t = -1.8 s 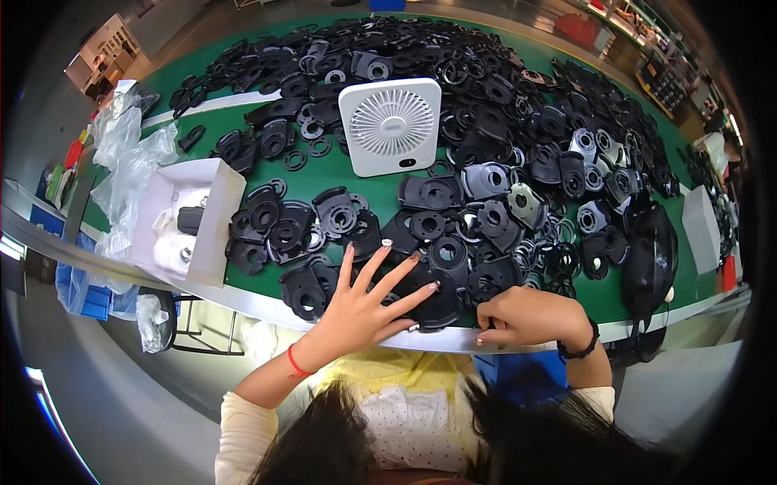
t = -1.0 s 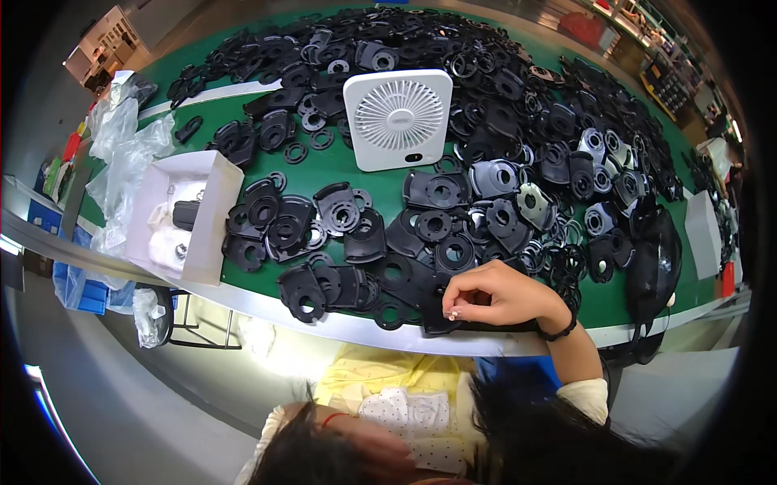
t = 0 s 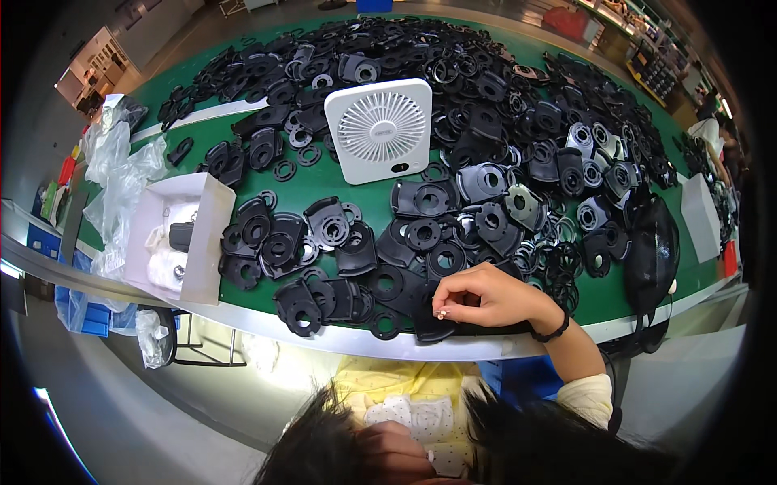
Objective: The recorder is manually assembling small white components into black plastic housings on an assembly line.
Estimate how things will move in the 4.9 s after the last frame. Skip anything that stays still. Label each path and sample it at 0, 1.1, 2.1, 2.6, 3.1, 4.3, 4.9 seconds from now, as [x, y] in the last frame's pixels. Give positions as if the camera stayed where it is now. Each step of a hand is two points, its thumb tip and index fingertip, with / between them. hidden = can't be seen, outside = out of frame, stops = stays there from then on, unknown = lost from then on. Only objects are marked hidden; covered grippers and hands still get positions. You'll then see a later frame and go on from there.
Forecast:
left hand: [406, 465]/[417, 454] [396, 473]/[410, 462] [388, 475]/[405, 466] [384, 477]/[404, 468] [377, 476]/[401, 469] [364, 465]/[396, 462] [368, 474]/[393, 472]

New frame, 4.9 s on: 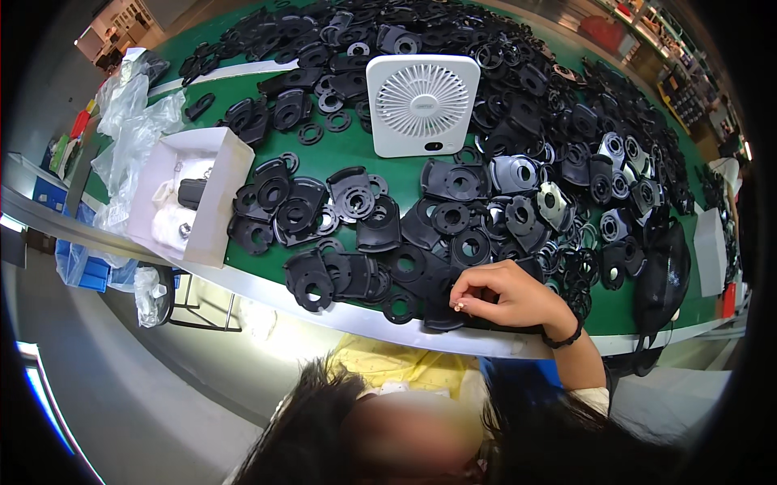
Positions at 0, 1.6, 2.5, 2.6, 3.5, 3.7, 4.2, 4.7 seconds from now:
black plastic housing: [379, 227] [379, 227] [379, 227] [379, 227] [379, 227] [388, 208] [434, 183] [447, 168]
black plastic ring disc: hidden hidden hidden hidden [449, 283] [445, 279] [511, 196] [468, 211]
left hand: [367, 469]/[393, 469] [435, 451]/[452, 453] [430, 433]/[445, 420] [430, 432]/[445, 419] [385, 261]/[382, 228] [378, 235]/[383, 213] [449, 212]/[454, 172] [437, 155]/[444, 150]

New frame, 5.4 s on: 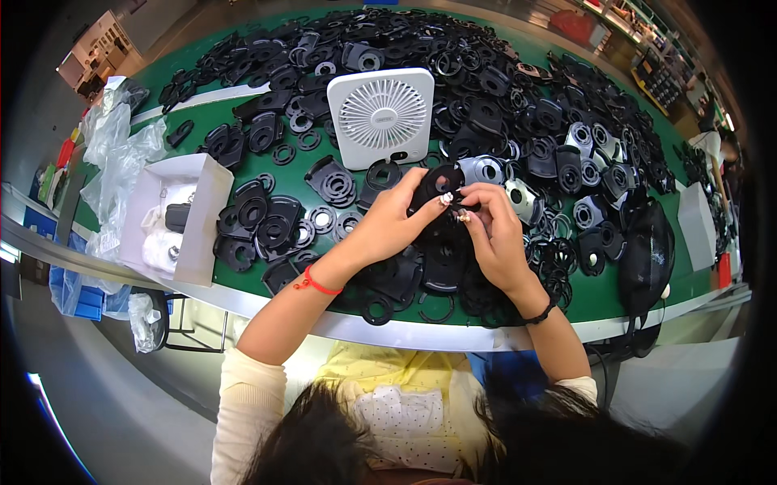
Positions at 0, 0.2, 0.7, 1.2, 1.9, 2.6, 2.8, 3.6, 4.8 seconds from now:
black plastic housing: [437, 194] [439, 202] [449, 215] [418, 187] [445, 214] [446, 223] [441, 224] [454, 231] [445, 202]
black plastic ring disc: [459, 212] [454, 199] [460, 211] [417, 172] [452, 205] [453, 214] [447, 215] [460, 221] [452, 219]
left hand: [444, 201]/[439, 183] [446, 213]/[449, 197] [450, 230]/[451, 215] [413, 176]/[411, 166] [445, 211]/[446, 192] [438, 209]/[438, 204] [436, 200]/[434, 201] [448, 223]/[455, 208] [443, 201]/[444, 184]
right hand: [466, 214]/[466, 202] [465, 213]/[465, 198] [461, 219]/[467, 194] [473, 216]/[462, 199] [452, 239]/[459, 211] [451, 239]/[462, 194] [451, 243]/[461, 198] [470, 219]/[467, 201] [457, 233]/[467, 227]

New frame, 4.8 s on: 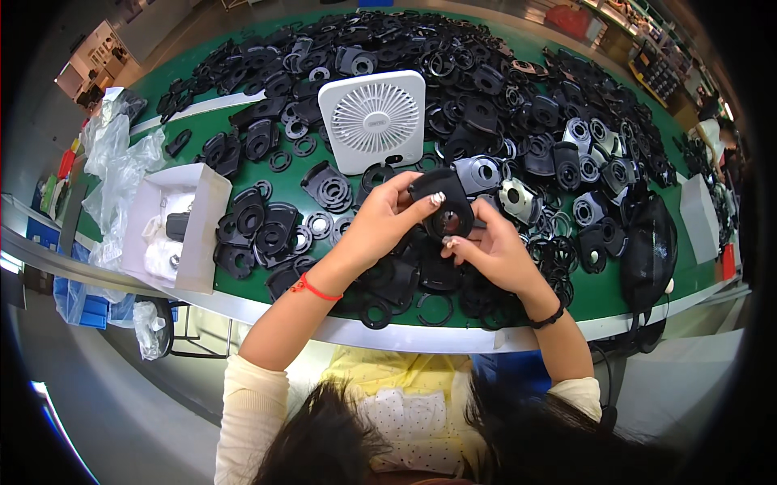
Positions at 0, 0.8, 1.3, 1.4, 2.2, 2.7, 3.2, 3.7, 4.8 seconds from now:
black plastic housing: [442, 204] [450, 217] [459, 223] [460, 226] [463, 225] hidden hidden hidden hidden
black plastic ring disc: [449, 221] [449, 234] [444, 233] [444, 236] hidden hidden hidden hidden hidden
left hand: [439, 202]/[440, 185] [437, 214]/[442, 185] [437, 208]/[442, 199] [439, 213]/[444, 206] [437, 226]/[430, 206] [383, 428]/[372, 421] [374, 394]/[365, 389] [353, 433]/[347, 426] [364, 383]/[363, 372]
right hand: [454, 234]/[465, 228] [460, 217]/[457, 233] [462, 216]/[473, 171] [458, 218]/[464, 188] [483, 194]/[478, 191] [485, 370]/[478, 367] [450, 398]/[457, 393] [465, 412]/[475, 409] [508, 238]/[496, 222]

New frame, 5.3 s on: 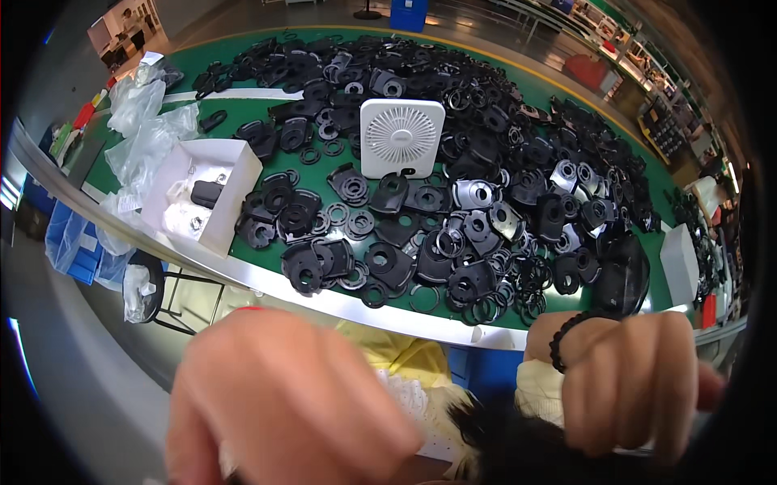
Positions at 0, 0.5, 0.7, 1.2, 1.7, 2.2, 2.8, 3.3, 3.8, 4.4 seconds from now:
black plastic housing: [390, 194] [390, 194] [390, 194] [390, 194] [400, 187] [426, 212] [422, 191] [443, 213] [451, 222] [450, 241]
black plastic ring: hidden hidden hidden hidden hidden hidden [449, 238] [476, 218] [452, 217] [451, 241]
right hand: [725, 343]/[640, 468] [489, 317]/[485, 314] [451, 245]/[456, 230] [429, 254]/[436, 236] [378, 350]/[363, 319] [446, 239]/[440, 214] [440, 257]/[444, 219] [455, 225]/[477, 199] [442, 234]/[464, 203] [458, 218]/[455, 225]

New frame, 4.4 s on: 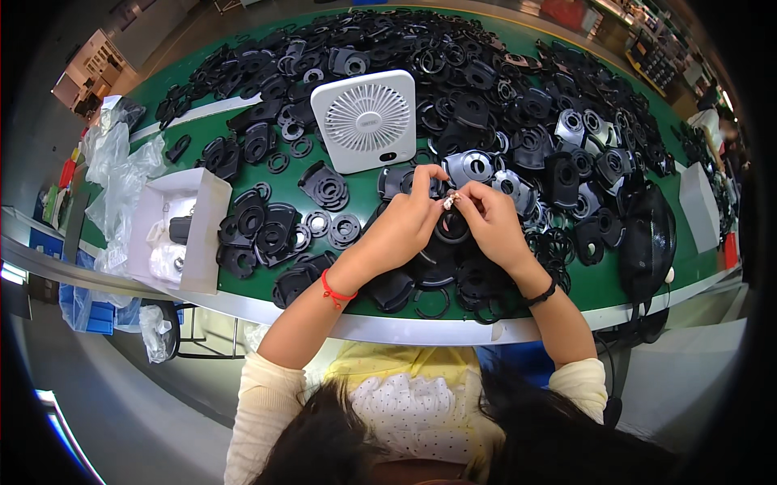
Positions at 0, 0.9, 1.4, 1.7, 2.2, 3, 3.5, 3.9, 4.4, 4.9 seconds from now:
black plastic housing: [447, 230] [449, 228] [437, 228] [440, 223] [436, 201] [426, 203] [443, 170] [443, 207] [460, 219] [469, 209]
black plastic ring: [452, 226] [445, 220] [439, 219] [443, 217] [445, 203] [438, 226] [449, 188] [435, 212] [451, 221] hidden
right hand: [455, 197]/[453, 205] [452, 195]/[452, 204] [447, 194]/[444, 203] [453, 194]/[450, 203] [461, 191]/[454, 193] [447, 205]/[445, 225] [462, 189]/[449, 198] [460, 188]/[468, 157] [477, 204]/[470, 203] [455, 212]/[457, 193]

